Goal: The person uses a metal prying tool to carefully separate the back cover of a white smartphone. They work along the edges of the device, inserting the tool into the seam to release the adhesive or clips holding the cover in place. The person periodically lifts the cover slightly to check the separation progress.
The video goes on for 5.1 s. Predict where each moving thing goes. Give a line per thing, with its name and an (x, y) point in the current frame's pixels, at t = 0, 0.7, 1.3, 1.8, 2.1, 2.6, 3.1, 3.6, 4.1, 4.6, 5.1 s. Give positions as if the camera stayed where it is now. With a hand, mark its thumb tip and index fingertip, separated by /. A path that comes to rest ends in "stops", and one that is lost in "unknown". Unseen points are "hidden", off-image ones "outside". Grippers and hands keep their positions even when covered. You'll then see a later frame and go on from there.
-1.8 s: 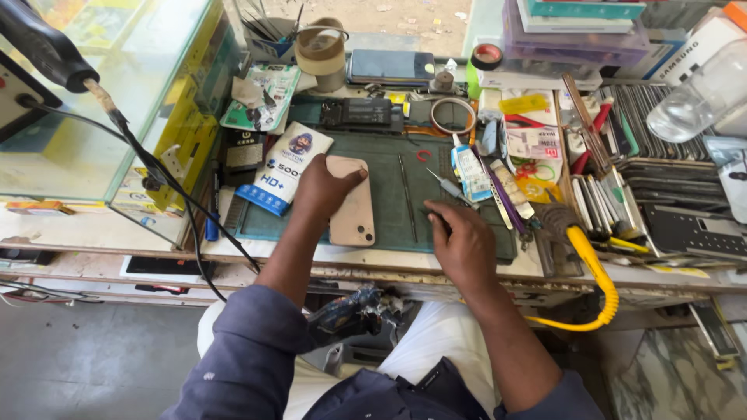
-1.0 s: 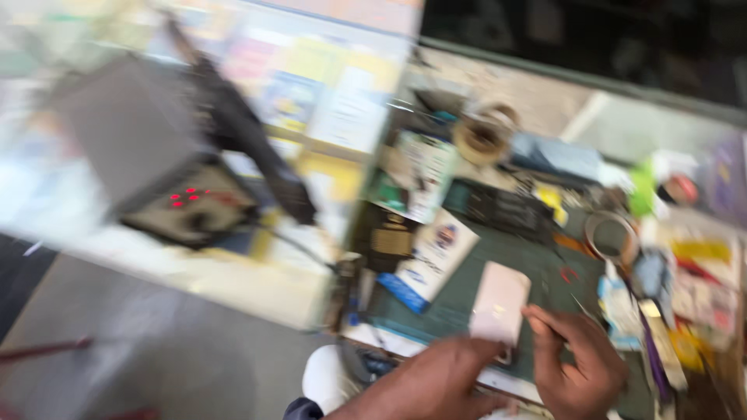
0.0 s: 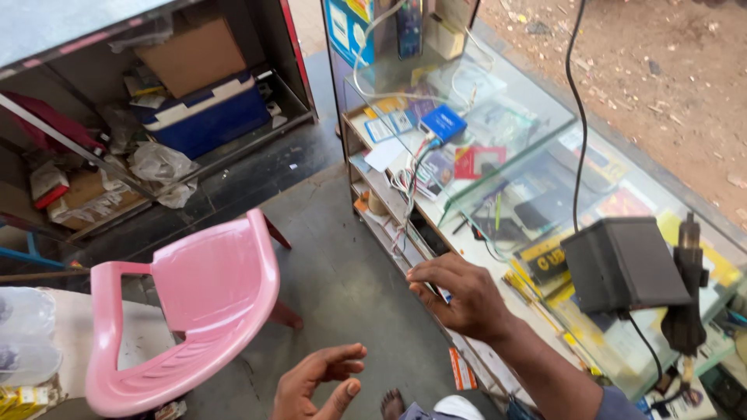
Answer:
left hand: (356, 381)/(353, 350) (364, 358)/(364, 325) (356, 367)/(358, 337) (331, 359)/(328, 329) (316, 369)/(308, 346) (342, 358)/(341, 330) (347, 377)/(342, 347) (406, 410)/(409, 382) (404, 406)/(406, 382) (402, 396)/(401, 376) (399, 379)/(397, 360)
right hand: (416, 288)/(415, 279) (415, 186)/(415, 151) (415, 179)/(424, 145) (387, 255)/(384, 249) (383, 291)/(383, 286) (418, 294)/(417, 286) (379, 286)/(381, 281) (393, 317)/(410, 317) (430, 386)/(449, 385) (441, 349)/(460, 355) (414, 234)/(430, 235)

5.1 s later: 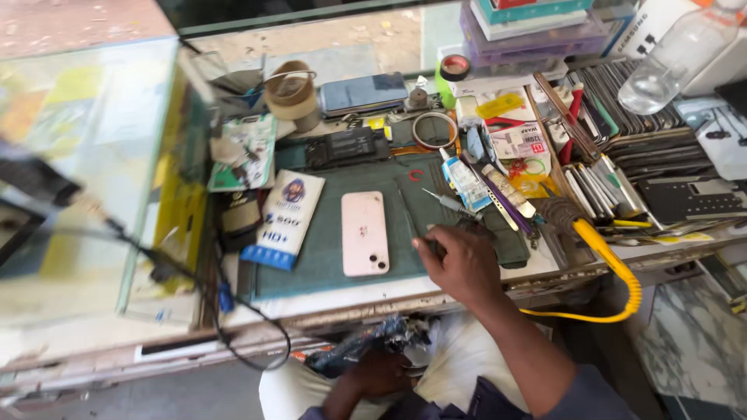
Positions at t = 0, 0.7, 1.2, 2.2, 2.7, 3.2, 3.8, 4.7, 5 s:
brown tape roll: (291, 89) (291, 89) (291, 89) (291, 89) (309, 94) (307, 86) stops
thin blue-handled tool: hidden hidden hidden (281, 88) (281, 88) (281, 76) (284, 77) (291, 74) (291, 76)
left hand: (413, 387)/(409, 370) (366, 233)/(359, 232) (364, 243)/(357, 233) (374, 249)/(356, 223) (370, 246)/(359, 223) (366, 239)/(354, 217) stops
right hand: (417, 243)/(432, 243) (420, 230)/(428, 225) (419, 231)/(426, 226) (332, 109)/(335, 104) (314, 95)/(305, 88) (313, 79)/(310, 75) (304, 70)/(304, 70) (310, 58)/(307, 57) (310, 65)/(308, 59)

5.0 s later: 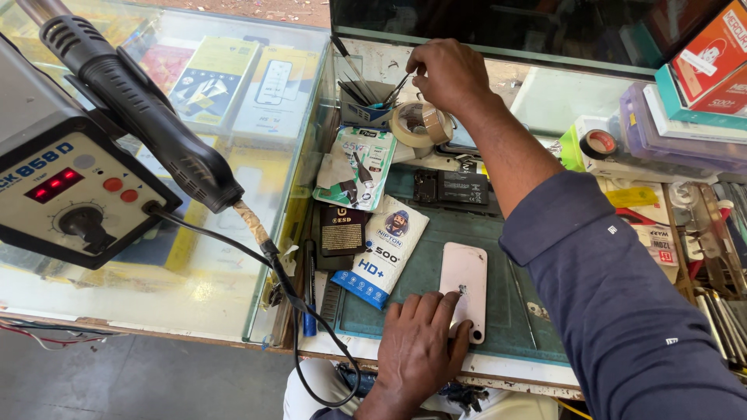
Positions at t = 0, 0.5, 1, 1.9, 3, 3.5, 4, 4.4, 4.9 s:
thin blue-handled tool: (393, 93) (390, 99) (372, 100) hidden hidden hidden hidden hidden hidden
right hand: (415, 81)/(414, 74) (413, 105)/(412, 100) (383, 92)/(391, 89) (405, 92)/(397, 81) (422, 86)/(414, 75) (405, 95)/(400, 84) (418, 104)/(408, 98) (398, 110)/(397, 103) (387, 109)/(387, 106)

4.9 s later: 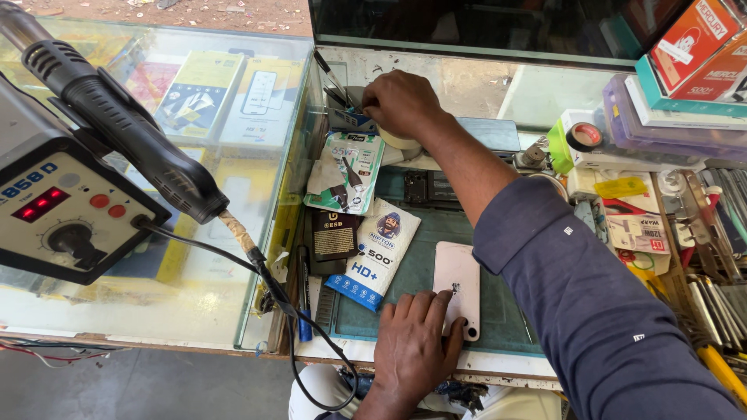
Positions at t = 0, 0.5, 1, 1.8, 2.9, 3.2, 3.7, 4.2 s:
blue and white glue tube: hidden hidden (603, 274) (573, 255) (526, 186) stops
purple tweezers: hidden hidden (618, 295) (618, 295) (618, 295) (612, 290) (583, 280) hidden
right hand: (369, 112)/(369, 109) (374, 99)/(373, 78) (621, 242)/(604, 217) (585, 283)/(587, 273) (573, 351)/(581, 338) (619, 321)/(638, 303) (590, 332)/(600, 310) (582, 255)/(578, 253)

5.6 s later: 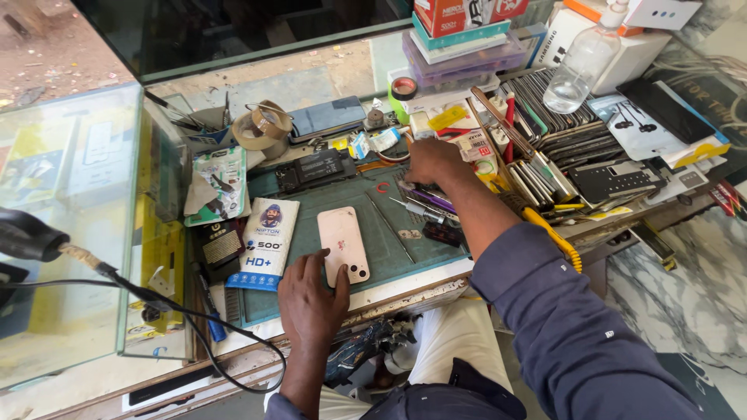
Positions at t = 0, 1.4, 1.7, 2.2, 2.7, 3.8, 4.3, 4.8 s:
pale pink-white smartphone: (343, 246) (348, 250) (351, 248) (346, 252) (325, 269) (355, 374) stops
small metal prying blade: hidden hidden hidden (400, 144) (360, 210) (359, 315) stops
left hand: (342, 268)/(326, 252) (349, 272)/(333, 224) (372, 268)/(340, 222) (366, 252)/(333, 216) (312, 235)/(312, 226) (332, 333)/(356, 312) stops
right hand: (411, 180)/(423, 164) (411, 185)/(418, 184) (411, 190)/(421, 185) (403, 163)/(406, 154) (371, 224)/(365, 213) (371, 325)/(361, 313) stops

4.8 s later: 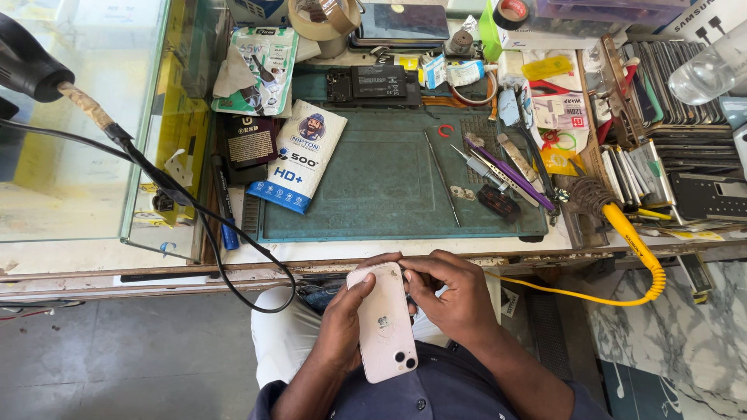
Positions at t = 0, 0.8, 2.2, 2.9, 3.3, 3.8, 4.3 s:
pale pink-white smartphone: (383, 322) (386, 323) (389, 329) (388, 331) (393, 334) (395, 338) (391, 333)
small metal prying blade: (400, 264) (401, 263) (405, 265) (404, 267) (407, 270) stops
left hand: (369, 274)/(397, 256) (374, 273)/(399, 257) (336, 266)/(410, 251) (344, 263)/(412, 257) (352, 267)/(417, 289) (362, 267)/(419, 296) (356, 261)/(419, 286)
right hand: (409, 279)/(403, 261) (408, 278)/(407, 261) (417, 280)/(412, 266) (417, 286)/(413, 268) (424, 300)/(412, 271) (426, 292)/(419, 278) (425, 285)/(416, 270)

